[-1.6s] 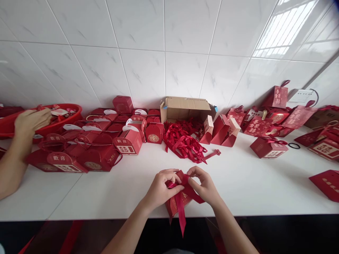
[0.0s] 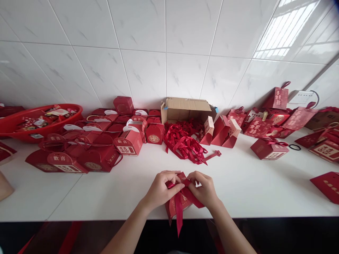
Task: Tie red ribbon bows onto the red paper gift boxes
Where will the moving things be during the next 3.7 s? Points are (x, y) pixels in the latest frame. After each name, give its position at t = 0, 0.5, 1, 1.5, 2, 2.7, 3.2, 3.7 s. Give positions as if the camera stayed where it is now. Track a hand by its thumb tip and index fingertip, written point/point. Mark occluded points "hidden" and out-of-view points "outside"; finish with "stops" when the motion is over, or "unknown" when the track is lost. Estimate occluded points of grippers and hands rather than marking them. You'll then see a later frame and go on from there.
red paper gift box with ribbon bow: (179, 196) (179, 195) (178, 195) (177, 194) (176, 195) (175, 195) (176, 192) (264, 169)
left hand: (183, 185)/(173, 190) (183, 186)/(169, 189) (183, 189)/(177, 186) (173, 173)/(177, 188) (175, 175)/(176, 186) (171, 175)/(170, 185) (159, 178)/(162, 175) (144, 170)/(140, 164)
right hand: (192, 182)/(189, 183) (193, 176)/(194, 180) (192, 177)/(193, 179) (193, 192)/(188, 178) (178, 187)/(176, 187) (178, 186)/(178, 188) (183, 225)/(200, 179) (231, 185)/(267, 188)

